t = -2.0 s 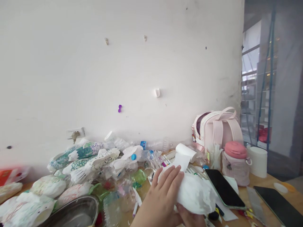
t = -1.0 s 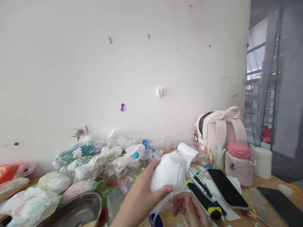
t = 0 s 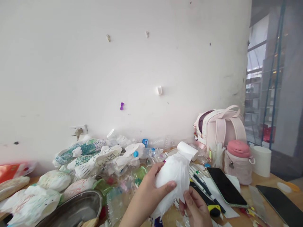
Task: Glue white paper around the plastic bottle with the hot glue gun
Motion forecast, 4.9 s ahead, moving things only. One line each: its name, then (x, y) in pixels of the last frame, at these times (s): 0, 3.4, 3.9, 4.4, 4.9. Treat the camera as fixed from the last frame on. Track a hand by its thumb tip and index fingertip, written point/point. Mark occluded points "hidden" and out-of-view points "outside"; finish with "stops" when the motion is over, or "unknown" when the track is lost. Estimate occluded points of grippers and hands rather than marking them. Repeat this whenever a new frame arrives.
plastic bottle wrapped in white paper: (171, 182) hidden hidden (136, 210) (134, 210)
blue hot glue gun: (158, 223) hidden (167, 199) (174, 191) (164, 199)

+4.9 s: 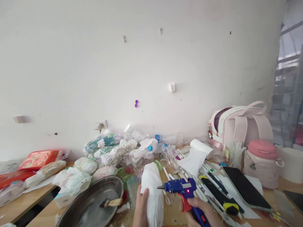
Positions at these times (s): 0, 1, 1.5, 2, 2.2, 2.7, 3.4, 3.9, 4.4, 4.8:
right hand: (187, 197)/(182, 212) (185, 195)/(182, 205) (183, 197)/(178, 210) (184, 193)/(182, 204) (183, 193)/(184, 207) (184, 195)/(180, 207) (183, 196)/(179, 210) (182, 203)/(177, 215) (183, 200)/(178, 214) (186, 196)/(180, 208)

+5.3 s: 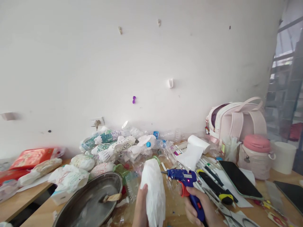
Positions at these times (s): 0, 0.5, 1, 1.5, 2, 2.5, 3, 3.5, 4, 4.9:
plastic bottle wrapped in white paper: (154, 192) (157, 194) (156, 194) (155, 192) (157, 193) (158, 191) (160, 189) (166, 186) (166, 190) (170, 193)
blue hot glue gun: (185, 178) (183, 178) (182, 180) (186, 177) (186, 178) (189, 176) (189, 179) (191, 178) (188, 178) (194, 183)
right hand: (185, 186)/(179, 196) (184, 187)/(178, 197) (184, 188)/(179, 199) (185, 185)/(179, 195) (186, 185)/(179, 193) (187, 183)/(180, 189) (176, 193)/(179, 188) (178, 191)/(181, 183) (178, 192)/(180, 184) (179, 194)/(183, 191)

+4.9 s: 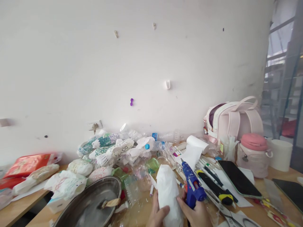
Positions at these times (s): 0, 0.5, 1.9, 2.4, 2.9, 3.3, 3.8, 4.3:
plastic bottle wrapped in white paper: (169, 195) (170, 197) (146, 182) (150, 185) (152, 186) (153, 187) stops
blue hot glue gun: (193, 184) (197, 182) (179, 195) (184, 195) (186, 193) (187, 193) (189, 191) (192, 189)
right hand: (178, 196)/(182, 193) (183, 192)/(186, 186) (177, 205)/(175, 195) (179, 203)/(177, 195) (180, 203)/(180, 194) (181, 202)/(180, 196) unknown

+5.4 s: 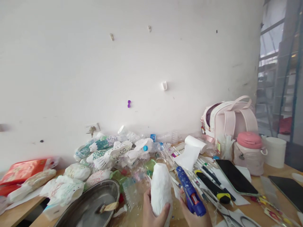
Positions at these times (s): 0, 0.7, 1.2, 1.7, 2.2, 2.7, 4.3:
blue hot glue gun: hidden (191, 190) (189, 192) (187, 191) (185, 189) stops
left hand: (164, 200)/(154, 189) (167, 204)/(155, 189) (168, 204)/(157, 190) (154, 195)/(156, 186) (153, 201)/(156, 187) (157, 195)/(154, 191) (149, 193)/(158, 186)

